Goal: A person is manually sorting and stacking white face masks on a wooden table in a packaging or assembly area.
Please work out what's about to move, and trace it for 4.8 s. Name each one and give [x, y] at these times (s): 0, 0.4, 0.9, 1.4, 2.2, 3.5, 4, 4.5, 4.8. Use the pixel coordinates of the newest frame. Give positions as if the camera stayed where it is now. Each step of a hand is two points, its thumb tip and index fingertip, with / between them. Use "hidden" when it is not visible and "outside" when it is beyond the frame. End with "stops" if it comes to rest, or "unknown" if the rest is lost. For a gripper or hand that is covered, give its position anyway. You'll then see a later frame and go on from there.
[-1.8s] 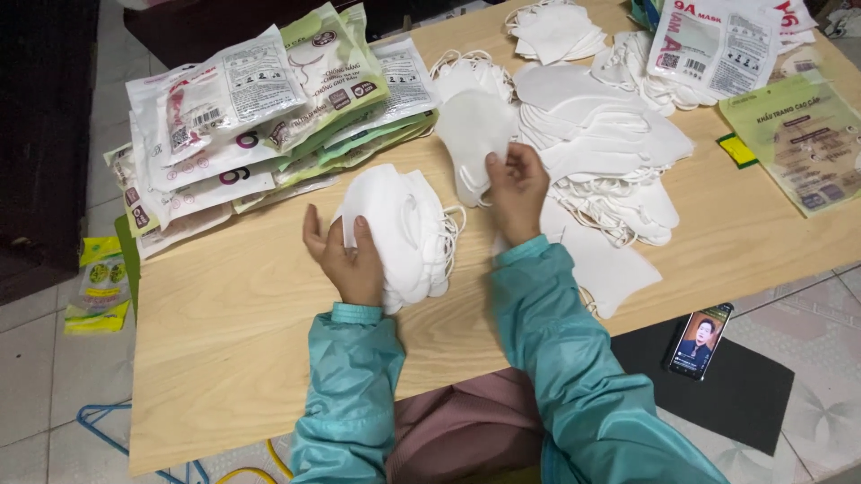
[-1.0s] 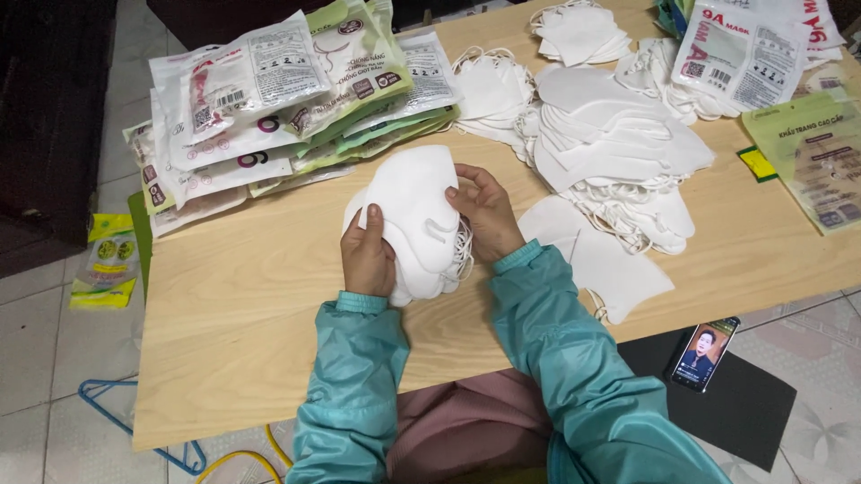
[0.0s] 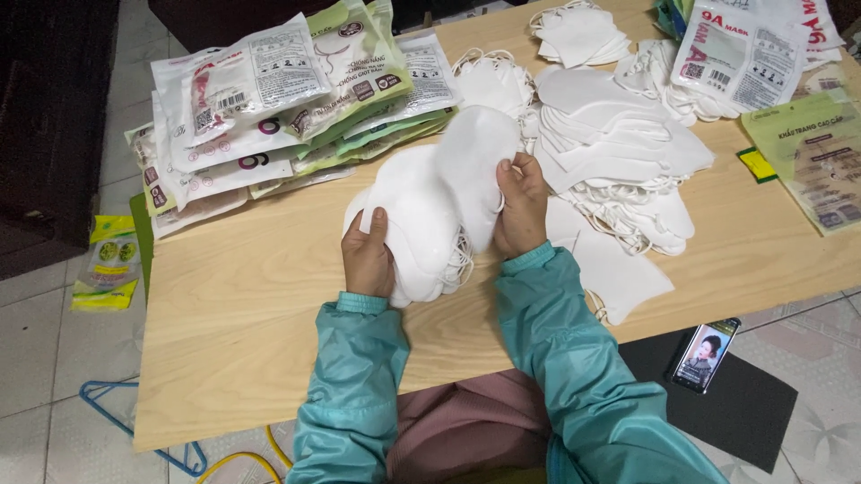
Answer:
white folded face mask: [478, 164] [421, 199] hidden hidden hidden hidden hidden hidden hidden
stack of white face masks: [408, 226] [411, 239] [329, 233] [397, 215] [426, 220] [405, 243] [394, 241] stops
loose pile of white face masks: hidden hidden [411, 210] [475, 167] [475, 173] stops
white folded face mask: hidden hidden hidden hidden hidden [496, 160] [417, 240] [407, 242] hidden
white folded face mask: hidden hidden hidden hidden hidden hidden [486, 172] [483, 165] [409, 241]
left hand: [378, 208]/[385, 199] [388, 210]/[385, 197] [349, 195]/[353, 232] [373, 212]/[368, 192] [393, 220]/[398, 209] [382, 247]/[380, 230] [389, 241]/[379, 231] [380, 240]/[379, 224] [365, 230]/[371, 222]
right hand: [506, 160]/[508, 159] [465, 183]/[468, 178] [369, 305]/[367, 242] [450, 225]/[452, 198] [519, 199]/[506, 184] [498, 203]/[495, 195] [404, 289]/[403, 274] [476, 219]/[478, 206] [447, 237]/[444, 223]

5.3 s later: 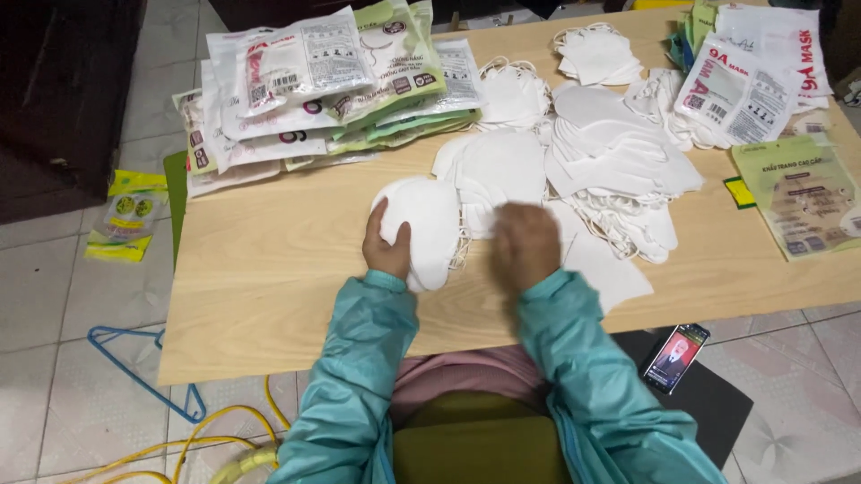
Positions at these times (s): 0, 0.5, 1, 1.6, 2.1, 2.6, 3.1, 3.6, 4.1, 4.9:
white folded face mask: [500, 171] [501, 175] [419, 222] [419, 226] [419, 226] hidden hidden hidden hidden hidden
white folded face mask: hidden hidden [494, 168] [496, 171] [461, 193] [426, 227] [427, 229] [427, 229] [427, 229] hidden
white folded face mask: hidden hidden hidden hidden hidden [494, 163] [494, 163] [496, 164] [495, 154] [427, 229]
left hand: [404, 225]/[383, 202] [403, 228]/[402, 217] [399, 224]/[402, 218] [399, 229]/[398, 215] [397, 223]/[400, 217] [400, 225]/[384, 208] [401, 228]/[399, 215] stops
right hand: [496, 229]/[497, 214] [522, 211]/[522, 203] [431, 271]/[428, 264] [499, 222]/[500, 217] [461, 231]/[462, 234] [490, 207]/[492, 191] [511, 203]/[517, 191] [515, 204]/[514, 191] [492, 183]/[491, 177] [439, 231]/[437, 222]

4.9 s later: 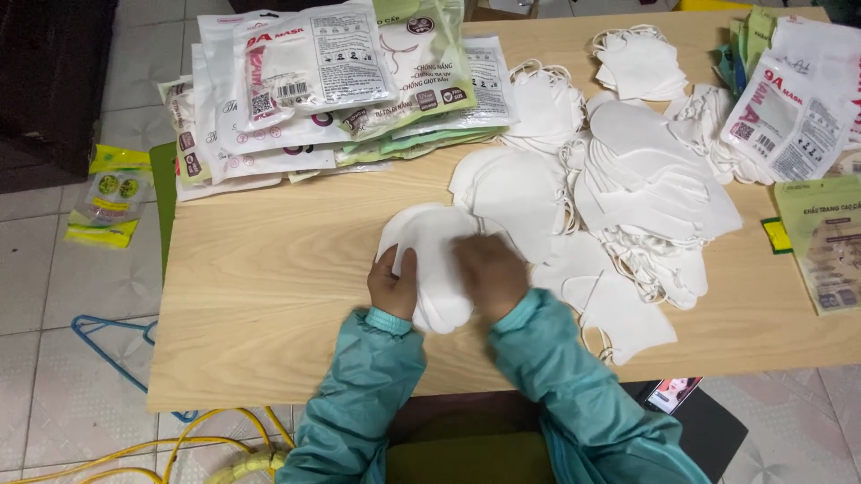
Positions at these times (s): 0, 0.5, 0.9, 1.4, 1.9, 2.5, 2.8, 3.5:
white folded face mask: [518, 200] [519, 191] [488, 219] [442, 263] [441, 265] hidden hidden hidden
white folded face mask: hidden hidden hidden [522, 190] [527, 184] [440, 255] [442, 262] [431, 272]
white folded face mask: hidden hidden hidden hidden hidden [522, 195] [520, 191] [454, 235]
right hand: [455, 259]/[453, 248] [495, 218]/[497, 211] [469, 240]/[472, 235] [490, 226]/[490, 211] [520, 213]/[519, 208] [457, 259]/[450, 248] [516, 226]/[521, 210] [445, 266]/[453, 276]

